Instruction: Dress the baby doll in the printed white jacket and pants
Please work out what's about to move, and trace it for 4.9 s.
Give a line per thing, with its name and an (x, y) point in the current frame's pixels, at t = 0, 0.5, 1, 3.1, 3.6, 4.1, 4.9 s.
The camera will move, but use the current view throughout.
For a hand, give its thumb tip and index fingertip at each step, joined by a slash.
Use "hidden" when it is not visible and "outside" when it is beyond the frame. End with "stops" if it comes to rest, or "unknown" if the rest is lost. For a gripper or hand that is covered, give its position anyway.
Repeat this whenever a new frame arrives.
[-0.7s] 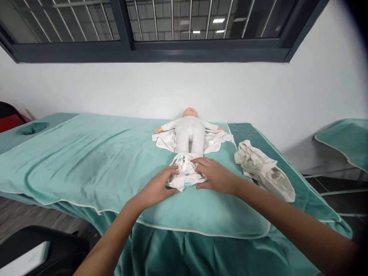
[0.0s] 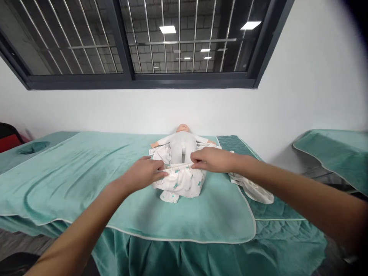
baby doll: (183, 143) (183, 143) (183, 143) (179, 140) (135, 142) stops
white pants with teal print: (181, 181) (193, 149) (173, 166) (164, 172) (164, 172) (164, 172) (181, 169)
white baby top: (162, 153) (162, 153) (162, 153) (162, 153) (162, 153) (162, 153) (176, 157)
left hand: (167, 173)/(160, 175) (151, 90)/(141, 85) (170, 105)/(165, 98) (169, 135)/(171, 138) (127, 140)/(131, 143) (125, 145)/(122, 145) (181, 155)/(182, 146)
right hand: (193, 167)/(200, 167) (214, 90)/(227, 83) (166, 130)/(168, 123) (176, 124)/(185, 123) unknown

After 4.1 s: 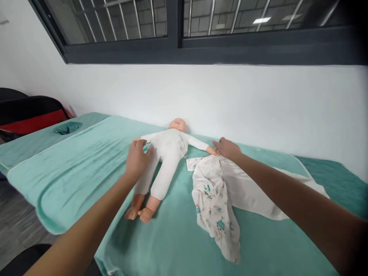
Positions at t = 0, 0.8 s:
white pants with teal print: (214, 211) outside
white baby top: (253, 190) (257, 203)
left hand: (157, 148)/(153, 146) (291, 220)/(297, 198)

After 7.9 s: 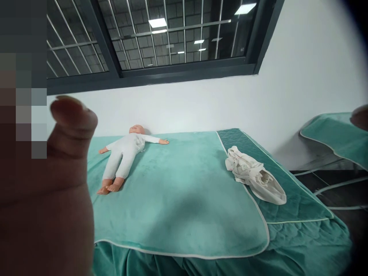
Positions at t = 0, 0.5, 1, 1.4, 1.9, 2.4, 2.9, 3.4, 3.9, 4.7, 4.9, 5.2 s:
cream printed baby jacket: (240, 164) (240, 164) (240, 164) (237, 164) (203, 154) (181, 159) (178, 161) (179, 161) (182, 161) (177, 158) (178, 160) (185, 162)
cream printed baby pants: (265, 183) (265, 183) (265, 183) (262, 187) (213, 164) (203, 184) (202, 182) (203, 182) (217, 173) (195, 171) (218, 184) (234, 179)

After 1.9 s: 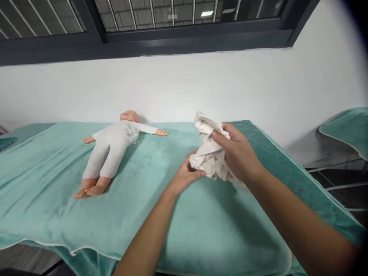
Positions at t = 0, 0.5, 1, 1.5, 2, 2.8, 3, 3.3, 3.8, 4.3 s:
cream printed baby jacket: (210, 153) (180, 156) (177, 158) (178, 158) (182, 158) (176, 154) (177, 156) (186, 160) stops
cream printed baby pants: (225, 169) (208, 191) (206, 189) (208, 190) (225, 175) (199, 174) (229, 194) (248, 187) (274, 177) (268, 166)
left hand: (206, 171)/(201, 153) (171, 152)/(175, 147) (169, 154)/(173, 149) (171, 155)/(174, 149) (170, 156)/(174, 150) (158, 149)/(166, 143) (157, 151)/(165, 143) (159, 153)/(165, 145) stops
right hand: (213, 132)/(208, 131) (201, 160)/(201, 151) (212, 158)/(210, 158) (210, 160)/(209, 164) (236, 150)/(234, 154) (206, 185)/(201, 180) (240, 185)/(240, 173) unknown

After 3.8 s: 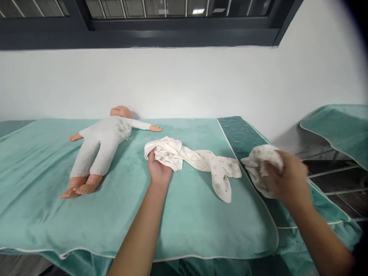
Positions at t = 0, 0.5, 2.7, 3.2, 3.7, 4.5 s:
cream printed baby jacket: (181, 155) (182, 154) (180, 175) (174, 189) (211, 191) (212, 184)
cream printed baby pants: (263, 167) (258, 158) (272, 173) stops
left hand: (155, 147)/(161, 140) (156, 146)/(162, 139) (88, 128)/(76, 120) (159, 97)/(169, 82) (212, 120)/(211, 112) (202, 123)/(220, 115)
right hand: (258, 167)/(262, 156) (264, 167)/(263, 156) (237, 111)/(233, 126) (184, 185)/(167, 190) unknown

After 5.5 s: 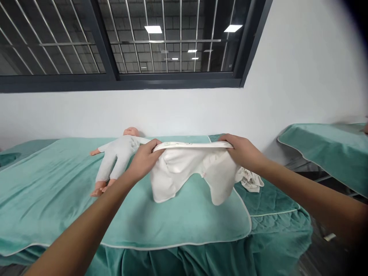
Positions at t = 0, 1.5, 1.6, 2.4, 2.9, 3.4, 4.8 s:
cream printed baby jacket: (194, 163) (178, 180) (178, 180) (183, 180) (182, 174) (181, 163) (182, 165)
left hand: (165, 147)/(164, 152) (153, 160)/(151, 160) (162, 165)/(164, 163) (167, 167)/(160, 164) (163, 157)/(160, 153) (167, 147)/(161, 143) (175, 152)/(173, 149)
right hand: (229, 148)/(218, 143) (195, 163)/(191, 156) (188, 170)/(184, 163) (196, 163)/(199, 156) (193, 157)/(197, 152) (192, 151)/(195, 144) (185, 153)/(187, 148)

